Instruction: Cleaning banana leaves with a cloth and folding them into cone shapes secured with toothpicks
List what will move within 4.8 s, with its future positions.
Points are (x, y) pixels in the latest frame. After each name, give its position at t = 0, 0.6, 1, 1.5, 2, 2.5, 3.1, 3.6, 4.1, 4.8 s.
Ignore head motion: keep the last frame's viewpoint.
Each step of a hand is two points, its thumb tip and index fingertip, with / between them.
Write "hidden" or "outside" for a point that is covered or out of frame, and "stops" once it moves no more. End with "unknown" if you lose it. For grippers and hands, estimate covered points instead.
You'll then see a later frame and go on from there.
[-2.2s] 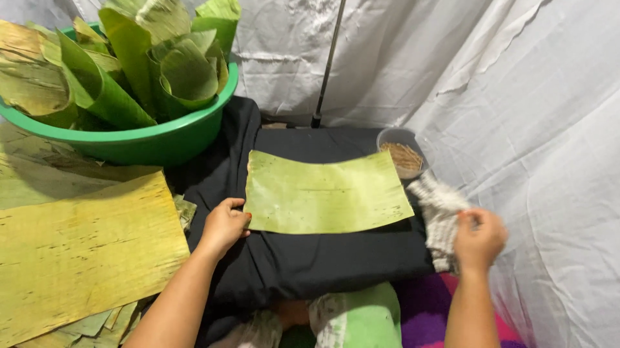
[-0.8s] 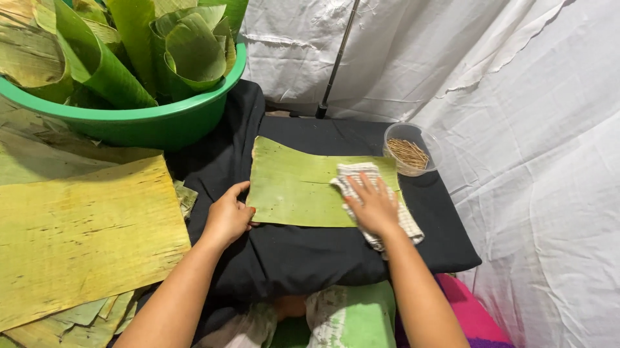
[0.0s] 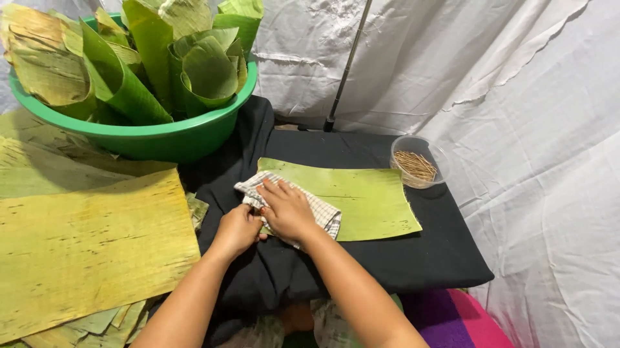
white checkered cloth: (290, 208) (350, 185) (338, 186) (326, 183) (372, 178) (308, 214) (393, 213) (294, 212) (364, 191) (353, 197)
right hand: (263, 211)/(258, 189) (327, 178)/(321, 163) (333, 175)/(330, 160) (295, 183)/(294, 168) (378, 167)/(372, 157) (292, 224)/(287, 201) (385, 210)/(380, 198) (272, 217)/(268, 198) (338, 189)/(344, 171) (362, 177)/(359, 168)

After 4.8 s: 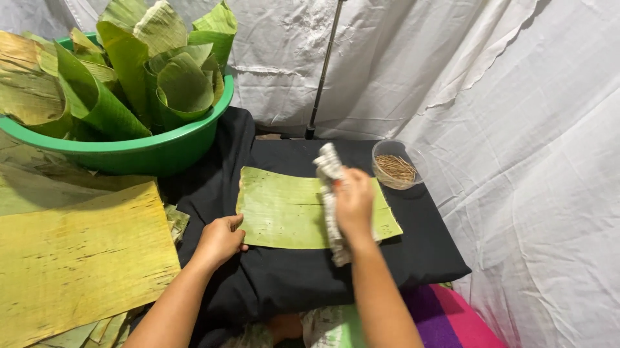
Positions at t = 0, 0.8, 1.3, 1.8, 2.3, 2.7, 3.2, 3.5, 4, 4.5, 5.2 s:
white checkered cloth: (332, 201) (313, 223) (306, 215) (243, 211) (324, 213) (262, 195) (318, 211) (319, 193) (256, 188) (326, 218) (265, 224)
flat green banana leaf piece: (316, 211) (311, 207) (309, 211) (309, 212) (300, 209) (306, 211) (301, 211) (301, 212) (306, 214) (300, 212) (307, 212)
left hand: (240, 235)/(240, 219) (290, 235)/(281, 211) (348, 226)/(331, 206) (257, 200)/(254, 193) (353, 225)/(345, 203) (288, 195)/(269, 177) (334, 211)/(325, 201) (338, 200)/(324, 181) (269, 190)/(253, 174) (330, 210)/(318, 202) (284, 231)/(260, 214)
right hand: (341, 181)/(339, 173) (366, 221)/(362, 206) stops

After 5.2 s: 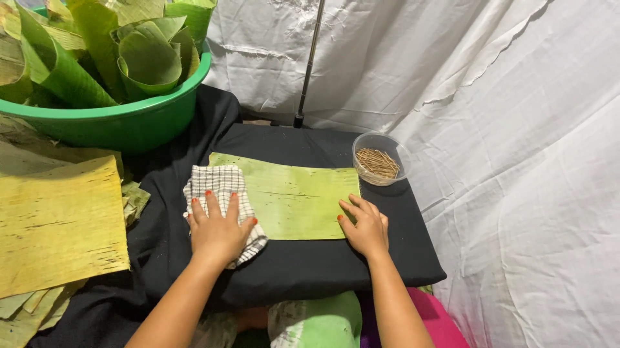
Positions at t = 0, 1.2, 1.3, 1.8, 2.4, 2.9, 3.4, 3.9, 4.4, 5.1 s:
white checkered cloth: (222, 208) (217, 184) (214, 185) (177, 173) (133, 188) (133, 188) (133, 188) (133, 188) (133, 188) (150, 188)
flat green banana leaf piece: (283, 201) (285, 202) (284, 201) (277, 201) (277, 200) (281, 200) (294, 194) (272, 214) (286, 212) (282, 203)
left hand: (255, 219)/(233, 199) (245, 186)/(227, 170) (241, 188)/(224, 172) (175, 156)/(180, 153) (218, 222)/(215, 204) (194, 223)/(210, 212) (181, 178)/(195, 171) (193, 174)/(199, 173) (212, 182)/(215, 172) (177, 187)/(148, 166)
right hand: (340, 217)/(341, 204) (340, 216)/(341, 203) (340, 217)/(341, 204) (342, 217)/(344, 204) (354, 216)/(356, 199) (363, 240)/(357, 224) (406, 203)/(399, 200) (350, 178)/(352, 177) (360, 174)/(360, 173) (341, 204)/(345, 190)

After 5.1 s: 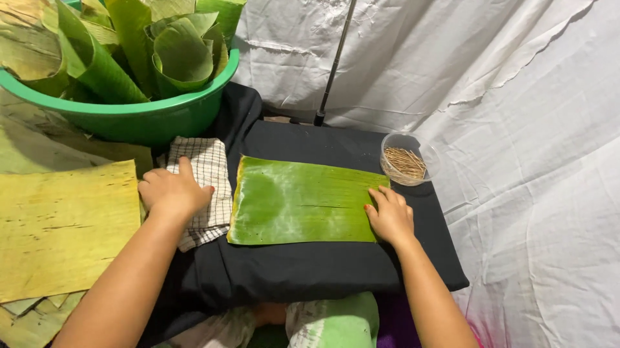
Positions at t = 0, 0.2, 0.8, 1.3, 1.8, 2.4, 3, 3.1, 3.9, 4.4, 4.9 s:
white checkered cloth: (201, 189) (202, 192) (308, 177) (344, 197) (317, 193) (282, 184) (305, 202) (319, 209) (242, 199) (322, 202) (237, 178)
left hand: (208, 185)/(181, 163) (209, 189)/(188, 166) (270, 166)/(271, 131) (326, 188)/(327, 163) (344, 213)/(334, 189) (310, 198)/(303, 178) (318, 199)/(315, 179) (349, 227)/(346, 206) (256, 194)/(259, 185) (346, 223)/(344, 200) (252, 177)/(250, 170)

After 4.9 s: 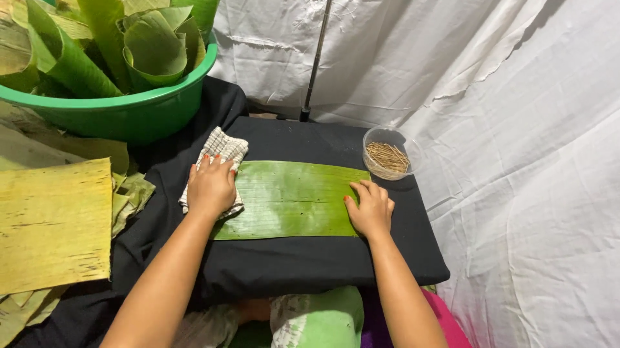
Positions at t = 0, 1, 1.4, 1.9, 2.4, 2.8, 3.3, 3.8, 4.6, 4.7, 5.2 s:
white checkered cloth: (215, 172) (221, 206) (273, 202) (236, 173) (245, 177) (297, 202) (299, 206) (299, 200) (344, 201) (358, 201) (289, 201)
left hand: (233, 171)/(232, 165) (261, 212)/(244, 190) (290, 197)/(291, 181) (264, 178)/(256, 161) (249, 158)/(251, 151) (317, 199)/(313, 182) (230, 213)/(230, 194) (219, 195)/(206, 176) (221, 204)/(216, 192) stops
right hand: (348, 199)/(352, 187) (349, 198)/(353, 186) (349, 199)/(352, 187) (349, 198)/(352, 186) (349, 199)/(352, 188) (348, 199)/(352, 187) (351, 203)/(356, 190) (275, 210)/(291, 189) (325, 210)/(330, 194) (345, 210)/(346, 193) (281, 214)/(285, 195)

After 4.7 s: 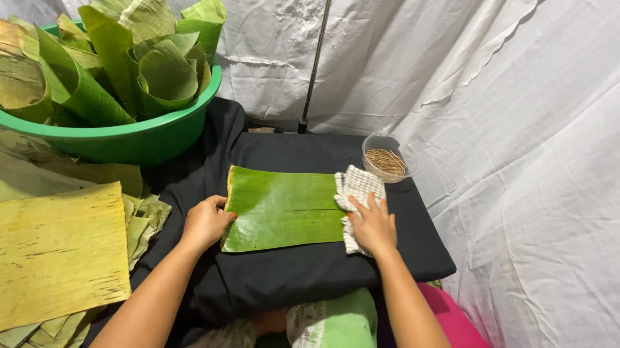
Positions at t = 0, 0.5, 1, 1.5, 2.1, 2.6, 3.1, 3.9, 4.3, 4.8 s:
white checkered cloth: (361, 205) (296, 210) (337, 189) (293, 209) (329, 205) (341, 203) (302, 195) (284, 218) (325, 213) (373, 215)
right hand: (351, 214)/(350, 198) (292, 223)/(293, 204) (325, 196)/(323, 183) (296, 200)/(298, 189) (310, 212)/(318, 189) (342, 195)/(344, 183) (284, 200)/(285, 182) (264, 235)/(261, 212) (302, 222)/(303, 201) (367, 222)/(366, 210)

